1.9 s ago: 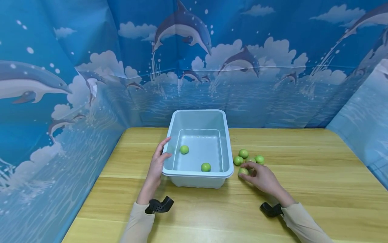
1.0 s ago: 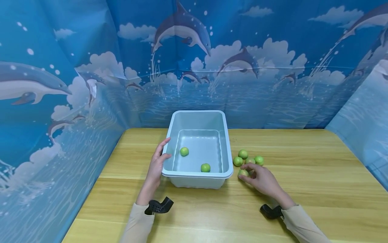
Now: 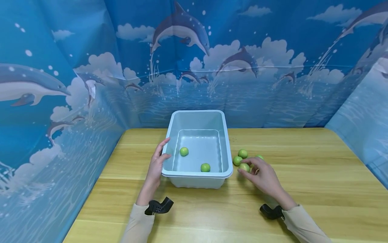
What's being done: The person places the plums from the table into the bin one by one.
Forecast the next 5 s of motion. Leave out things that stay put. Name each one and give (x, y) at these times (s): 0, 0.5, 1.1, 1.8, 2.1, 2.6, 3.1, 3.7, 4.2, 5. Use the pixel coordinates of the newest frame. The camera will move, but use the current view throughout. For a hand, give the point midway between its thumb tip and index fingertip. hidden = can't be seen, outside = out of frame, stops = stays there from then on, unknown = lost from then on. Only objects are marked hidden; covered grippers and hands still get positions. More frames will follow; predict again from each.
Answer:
green plum: (244, 168) (244, 167) (243, 166) (244, 163) (243, 161) (242, 157) (240, 153) (235, 152) (230, 152) (222, 152)
right hand: (246, 167) (245, 166) (245, 166) (245, 163) (245, 162) (244, 158) (242, 155) (237, 155) (233, 154) (227, 154)

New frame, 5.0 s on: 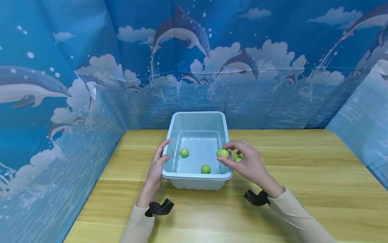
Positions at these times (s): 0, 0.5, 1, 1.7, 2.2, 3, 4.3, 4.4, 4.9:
green plum: (222, 155) (220, 155) (217, 157) (207, 172) stops
right hand: (227, 156) (224, 156) (223, 158) (225, 156) (235, 152) (256, 151) (262, 158) stops

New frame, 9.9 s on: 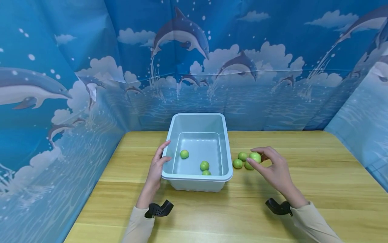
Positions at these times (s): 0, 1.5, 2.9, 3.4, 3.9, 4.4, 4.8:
green plum: (255, 158) (244, 155) (227, 155) (222, 157) (219, 158) (218, 159) (211, 170)
right hand: (256, 157) (245, 155) (228, 157) (224, 158) stops

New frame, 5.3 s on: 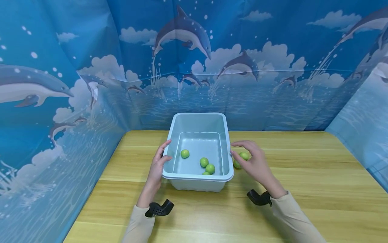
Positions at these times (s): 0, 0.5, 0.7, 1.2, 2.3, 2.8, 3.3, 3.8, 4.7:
right hand: (238, 149) (247, 151) (249, 153) (251, 158) (254, 163) (255, 166) (255, 167) (254, 170) (253, 166)

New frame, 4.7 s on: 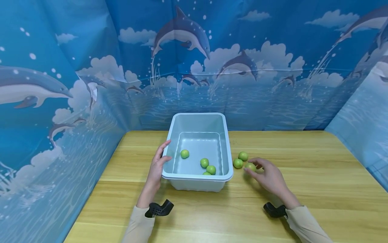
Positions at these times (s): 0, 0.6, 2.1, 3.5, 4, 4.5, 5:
yellowish green plum: (250, 168) (248, 165) (246, 163) (240, 159) (237, 159) (232, 157) (229, 156)
right hand: (253, 166) (251, 164) (248, 161) (243, 159) (240, 159) (237, 159) (233, 158)

